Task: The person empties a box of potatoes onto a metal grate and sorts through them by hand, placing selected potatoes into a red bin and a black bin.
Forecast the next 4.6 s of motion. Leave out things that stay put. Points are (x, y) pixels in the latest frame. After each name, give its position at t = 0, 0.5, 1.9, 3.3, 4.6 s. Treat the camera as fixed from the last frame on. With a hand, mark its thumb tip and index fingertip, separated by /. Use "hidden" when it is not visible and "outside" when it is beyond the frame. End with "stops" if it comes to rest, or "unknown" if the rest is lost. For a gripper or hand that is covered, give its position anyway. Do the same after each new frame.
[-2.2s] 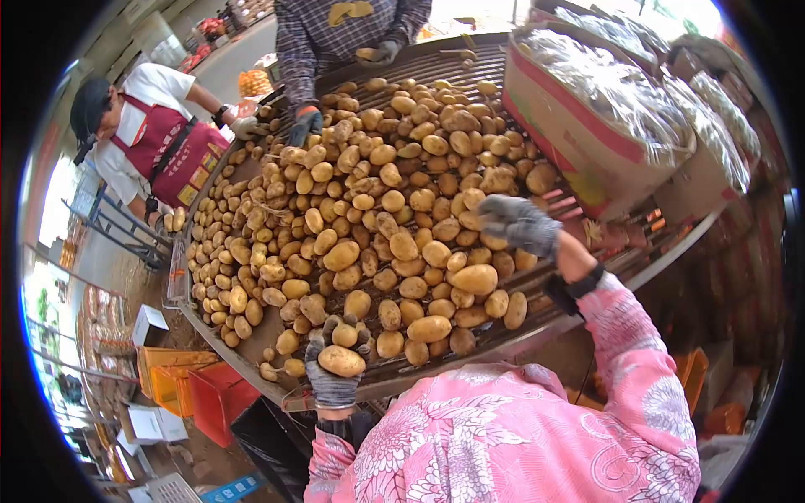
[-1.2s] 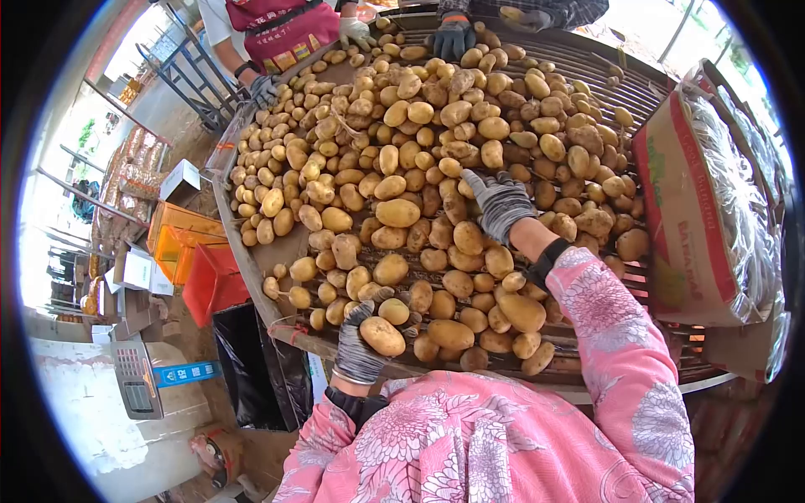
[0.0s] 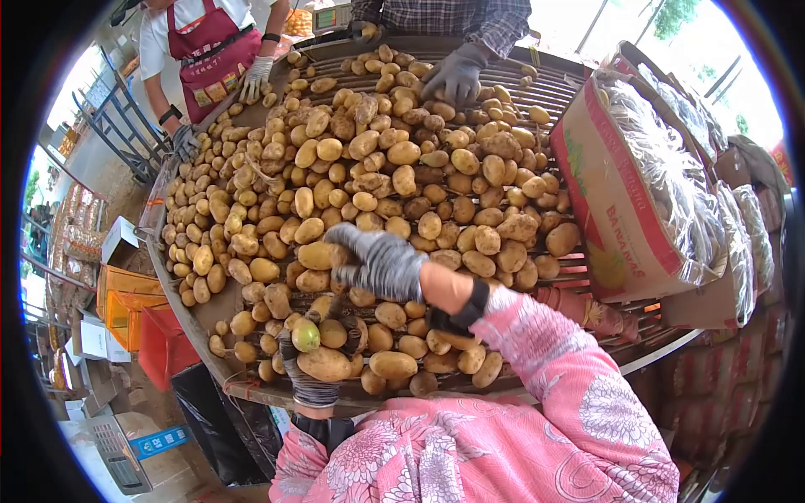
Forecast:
handful of potatoes: (322, 350) (340, 338) (331, 340) (341, 318) (321, 345)
left hand: (298, 343)/(323, 319) (352, 334)/(345, 295) (315, 329)/(329, 299) (313, 299)/(329, 295) (291, 322)/(317, 311)
right hand: (341, 276)/(335, 244) (419, 165)/(421, 147) (424, 211)/(417, 192) (397, 262)/(396, 223) (395, 259)/(394, 237)

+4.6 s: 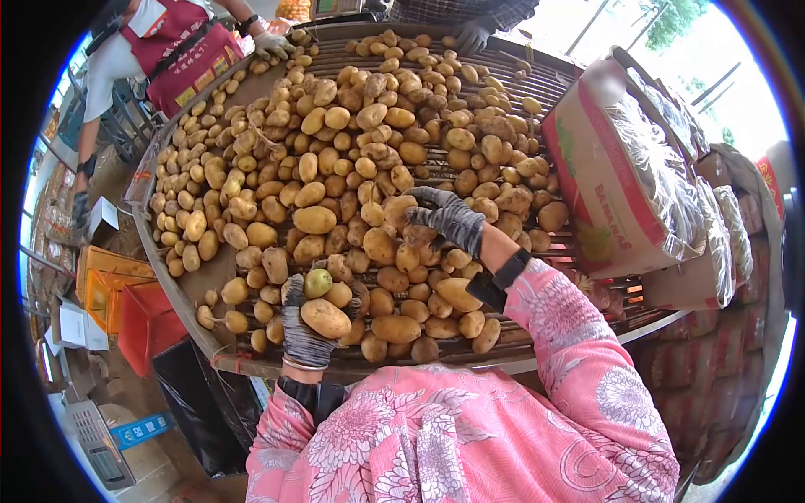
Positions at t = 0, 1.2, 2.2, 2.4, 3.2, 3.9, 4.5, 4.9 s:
handful of potatoes: (326, 306) (337, 299) outside outside hidden hidden hidden hidden
handful of knobbly potatoes: (406, 220) (413, 267) outside outside hidden hidden hidden hidden
left hand: (296, 280)/(322, 270) (322, 262)/(348, 269) (536, 502)/outside outside (482, 452)/(485, 440) (307, 371)/(303, 355) (329, 353)/(318, 349) (327, 345)/(315, 348)
right hand: (405, 218)/(401, 200) (425, 260)/(418, 245) outside outside outside (525, 365)/(534, 349) (515, 348)/(510, 333) (521, 259)/(522, 234)

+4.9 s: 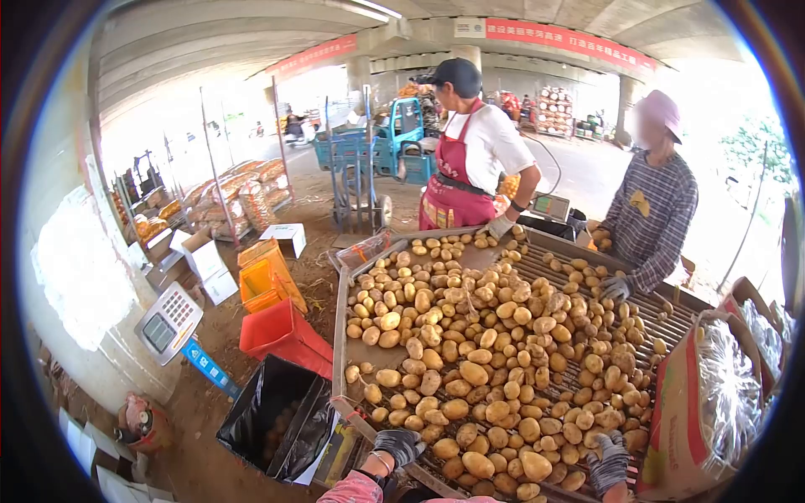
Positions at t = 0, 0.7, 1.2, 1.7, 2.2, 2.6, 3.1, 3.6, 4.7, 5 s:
right hand: (589, 457)/(599, 440) (572, 459)/(588, 435) (571, 459)/(588, 434) unknown

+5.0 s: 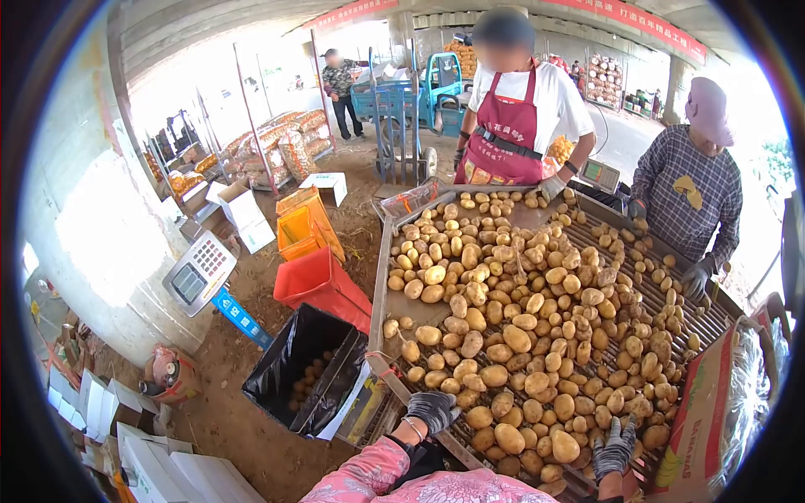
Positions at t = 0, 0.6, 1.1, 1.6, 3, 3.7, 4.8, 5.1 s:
handful of potatoes: hidden hidden hidden hidden (514, 411) (494, 417) (535, 430) (515, 421)
left hand: (459, 409)/(446, 408) (455, 412)/(444, 410) (458, 409)/(446, 405) (455, 407)/(443, 403) (504, 394)/(516, 393) (490, 392)/(499, 399) (545, 409)/(553, 408) (519, 395)/(532, 397)
right hand: (597, 443)/(618, 421) (595, 437)/(617, 415) (592, 445)/(599, 427) (627, 416)/(635, 396) (580, 423)/(584, 396) (579, 428)/(582, 396) (581, 407)/(572, 400) (628, 401)/(608, 401)

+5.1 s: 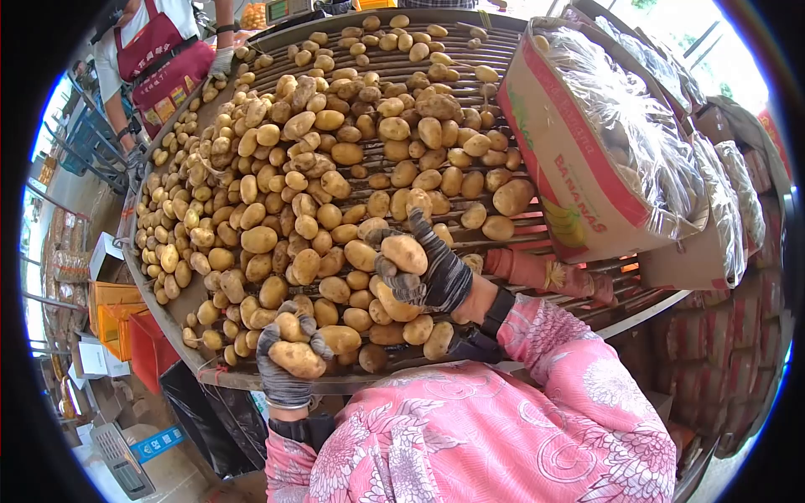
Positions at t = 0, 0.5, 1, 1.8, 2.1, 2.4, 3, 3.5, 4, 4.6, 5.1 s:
handful of potatoes: (296, 351) (278, 373) (282, 370) (289, 351) (287, 363) (299, 341) (314, 328) (284, 336) (281, 353) (287, 351) (280, 361)
left hand: (269, 327)/(290, 308) (247, 352)/(268, 340) (250, 350)/(272, 338) (250, 337)/(276, 325) (254, 368)/(271, 357) (260, 321)/(297, 295) (279, 325)/(302, 322) (249, 340)/(278, 333) (282, 357)/(275, 360) (251, 358)/(271, 346) (267, 364)/(271, 374)
right hand: (413, 211)/(376, 239) (399, 250)/(396, 209) (481, 208)/(482, 186) (412, 94)/(420, 81) (413, 127)/(412, 113) (375, 238)/(362, 202) (419, 109)/(423, 93) (450, 105)/(451, 95) (409, 128)/(416, 97) (420, 98)/(441, 96) (440, 92)/(437, 99)

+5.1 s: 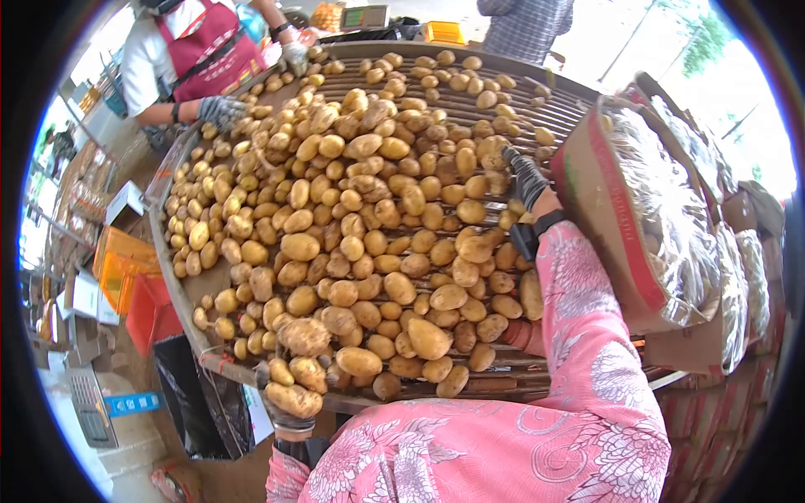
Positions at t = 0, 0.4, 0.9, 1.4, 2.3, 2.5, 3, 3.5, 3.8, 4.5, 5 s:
handful of potatoes: (298, 370) (288, 384) outside outside hidden hidden hidden hidden hidden hidden hidden
handful of knobbly potatoes: hidden (416, 247) (229, 493) outside hidden hidden hidden hidden hidden hidden hidden
round yellow potato: hidden hidden hidden hidden hidden hidden hidden (329, 293) (319, 354) (273, 367) (272, 365)
left hand: (285, 370)/(286, 380) (285, 384)/(285, 370) outside outside outside/(243, 495) (255, 450)/(252, 433) (302, 384)/(305, 371) (290, 366)/(299, 354) (328, 363)/(325, 335) (247, 368)/(263, 349) (282, 380)/(264, 355)
right hand: (504, 148)/(498, 153) (469, 210)/(415, 218) (206, 480)/(213, 482) outside (364, 389)/(355, 357) (461, 346)/(456, 302) (385, 274)/(383, 250) (336, 281)/(330, 274) (326, 357)/(318, 340) (342, 270)/(322, 247) (346, 275)/(326, 248)

